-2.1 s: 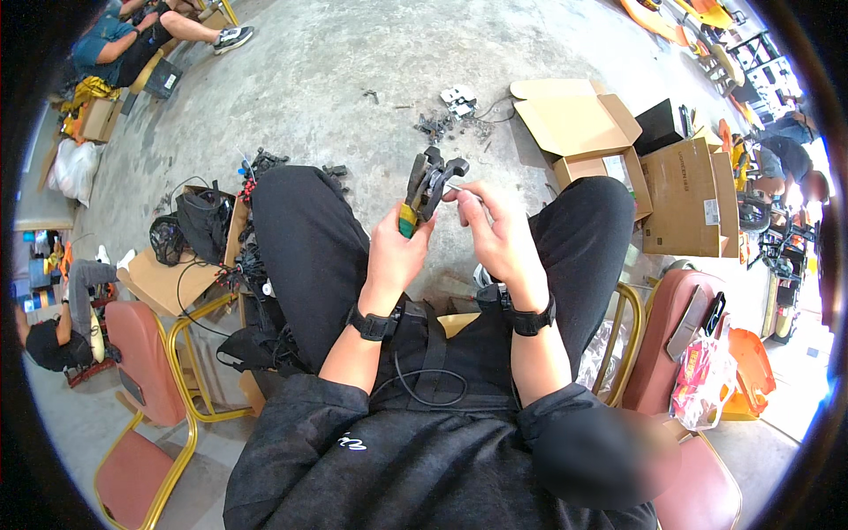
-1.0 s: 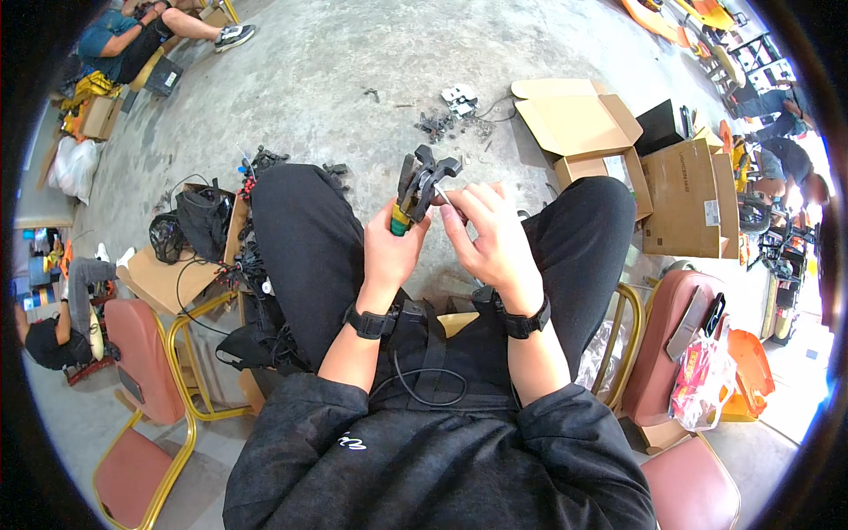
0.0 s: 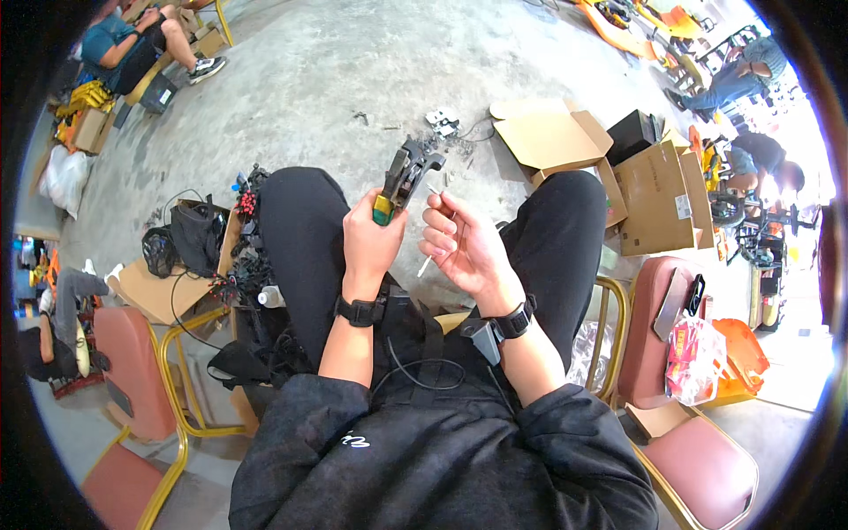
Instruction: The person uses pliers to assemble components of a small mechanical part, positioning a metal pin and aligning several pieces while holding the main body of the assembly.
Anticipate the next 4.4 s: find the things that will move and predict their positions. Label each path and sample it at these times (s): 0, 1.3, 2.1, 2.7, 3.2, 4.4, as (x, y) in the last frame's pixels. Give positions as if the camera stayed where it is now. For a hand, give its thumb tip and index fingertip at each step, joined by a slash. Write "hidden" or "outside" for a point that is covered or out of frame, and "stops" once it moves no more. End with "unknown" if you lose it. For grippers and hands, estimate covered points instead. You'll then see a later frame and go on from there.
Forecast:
pliers with yellow-green handles: (384, 204) (370, 219) (342, 93) (429, 130) (438, 123) (436, 127)
black brake caliper assembly: (416, 168) (388, 174) (325, 68) (463, 103) (471, 95) (471, 109)
silver hex key: (439, 209) (469, 252) (510, 105) (500, 109) (499, 107) (490, 116)
left hand: (401, 207)/(389, 193) (402, 202)/(405, 201) (357, 95)/(357, 94) (447, 139)/(437, 127) (467, 122)/(457, 119) (444, 132)/(436, 119)
right hand: (451, 192)/(437, 206) (478, 255)/(453, 276) (513, 112)/(491, 123) (495, 121)/(483, 118) (498, 118)/(488, 119) (506, 109)/(482, 123)

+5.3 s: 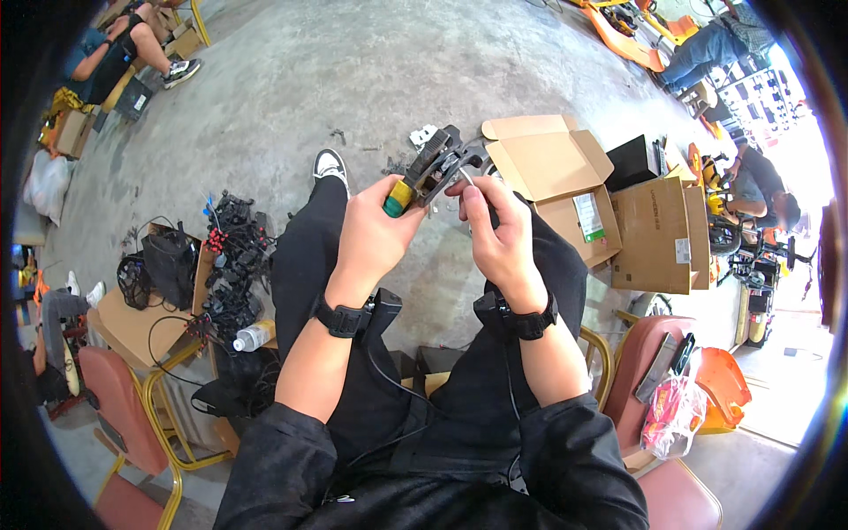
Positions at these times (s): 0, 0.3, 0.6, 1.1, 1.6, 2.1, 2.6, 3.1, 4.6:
silver hex key: (468, 179) (466, 185) (468, 184) (475, 186) (482, 197) (481, 194) (475, 189) (466, 183) (470, 178)
left hand: (425, 202)/(416, 192) (421, 201)/(412, 190) (416, 200)/(407, 183) (415, 199)/(405, 177) (419, 200)/(410, 179) (422, 202)/(413, 182) (411, 198)/(401, 181) (422, 207)/(412, 192) (420, 207)/(411, 193)
right hand: (463, 196)/(454, 193) (462, 196)/(464, 184) (464, 197)/(465, 183) (489, 183)/(457, 200) (492, 176)/(467, 199) (497, 176)/(470, 202) (488, 176)/(469, 196) (463, 200)/(462, 193) (465, 193)/(467, 185)

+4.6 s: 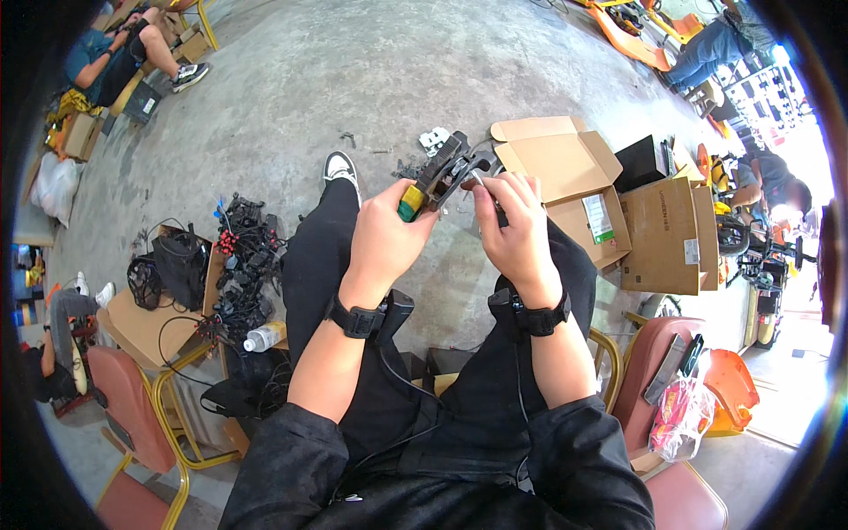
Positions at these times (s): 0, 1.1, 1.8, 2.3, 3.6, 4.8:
pliers with yellow-green handles: (413, 196) (419, 197) (417, 199) (418, 199) (418, 201) (424, 210)
black brake caliper assembly: (457, 170) (467, 174) (459, 170) (461, 170) (462, 173) (474, 182)
silver hex key: (480, 180) (490, 184) (480, 183) (482, 183) (480, 186) (489, 207)
left hand: (431, 209)/(422, 195) (434, 202)/(421, 186) (436, 208)/(427, 199) (432, 208)/(422, 193) (438, 212)/(428, 200) (447, 219)/(439, 201)
right hand: (475, 195)/(477, 187) (506, 175)/(479, 198) (478, 202)/(472, 195) (477, 194)/(465, 200) (475, 198)/(477, 196) (477, 222)/(473, 212)

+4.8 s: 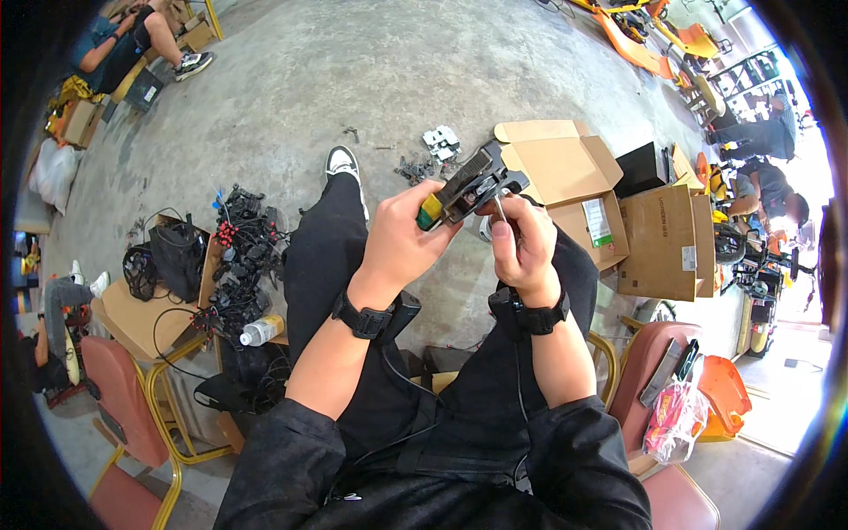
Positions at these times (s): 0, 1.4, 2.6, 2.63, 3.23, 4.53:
pliers with yellow-green handles: (433, 207) (427, 199) (430, 195) (429, 195) (429, 190) (424, 198)
black brake caliper assembly: (484, 182) (469, 172) (468, 167) (467, 166) (464, 160) (462, 175)
silver hex key: (500, 207) (490, 179) (487, 174) (486, 175) (495, 172) (482, 183)
left hand: (456, 217)/(448, 198) (448, 211)/(439, 197) (447, 210)/(434, 193) (446, 208)/(433, 191) (443, 200)/(433, 185) (440, 212)/(424, 200)
right hand: (487, 220)/(483, 211) (489, 188)/(476, 191) (494, 175)/(476, 198) (496, 174)/(477, 196) (504, 170)/(480, 190) (481, 194)/(486, 188)

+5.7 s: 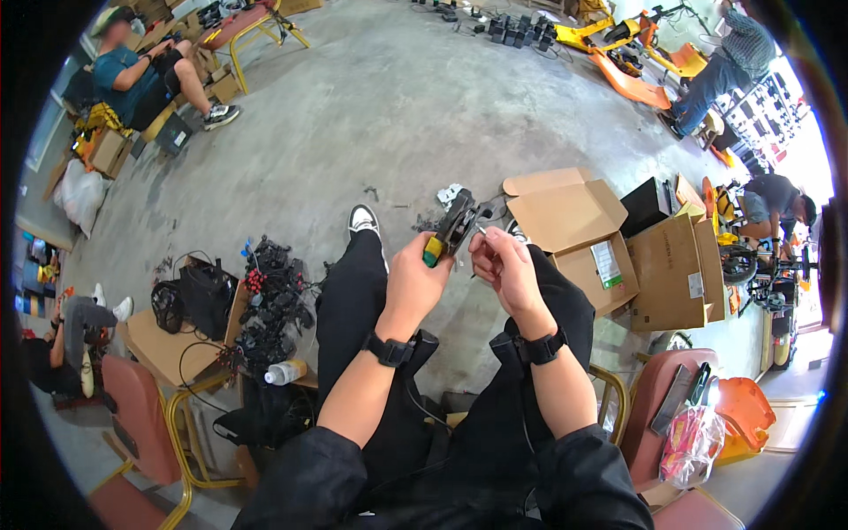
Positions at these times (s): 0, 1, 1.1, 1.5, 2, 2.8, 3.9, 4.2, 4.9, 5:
right hand: (492, 230)/(475, 248) (485, 246)/(485, 238) (486, 247)/(486, 241) (491, 233)/(479, 256) (498, 227)/(488, 250) (485, 236)/(473, 249) (501, 226)/(493, 250) (498, 228)/(486, 252) (486, 242)/(485, 245) (486, 242)/(480, 253)

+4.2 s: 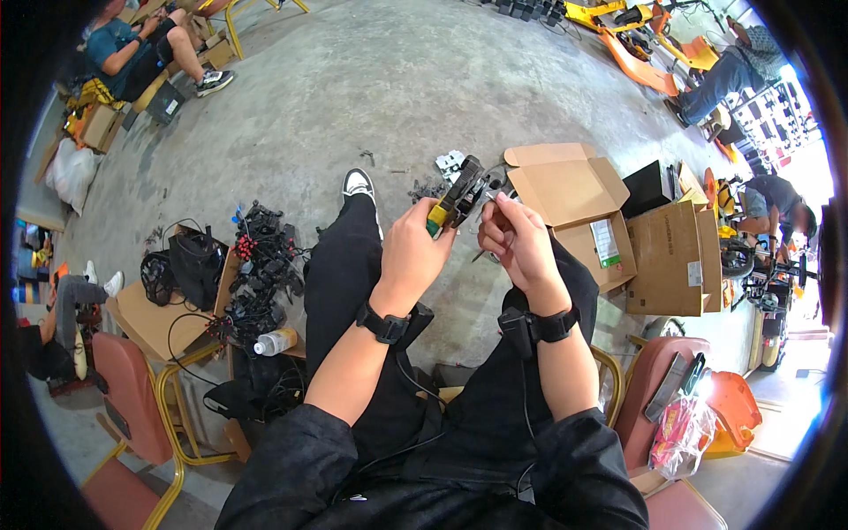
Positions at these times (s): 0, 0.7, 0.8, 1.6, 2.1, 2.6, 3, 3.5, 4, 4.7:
left hand: (449, 224)/(439, 207) (454, 225)/(441, 215) (455, 228)/(441, 213) (451, 224)/(439, 215) (455, 224)/(439, 221) (450, 224)/(435, 222) (451, 228)/(436, 223) (453, 231)/(440, 224) (453, 226)/(442, 228) (444, 219)/(433, 205)
right hand: (503, 194)/(491, 218) (491, 207)/(489, 211) (491, 207)/(483, 219) (493, 201)/(479, 219) (484, 214)/(485, 204) (485, 213)/(489, 207) (486, 216)/(491, 210) (491, 216)/(496, 206) (486, 205)/(488, 194) (501, 202)/(474, 201)

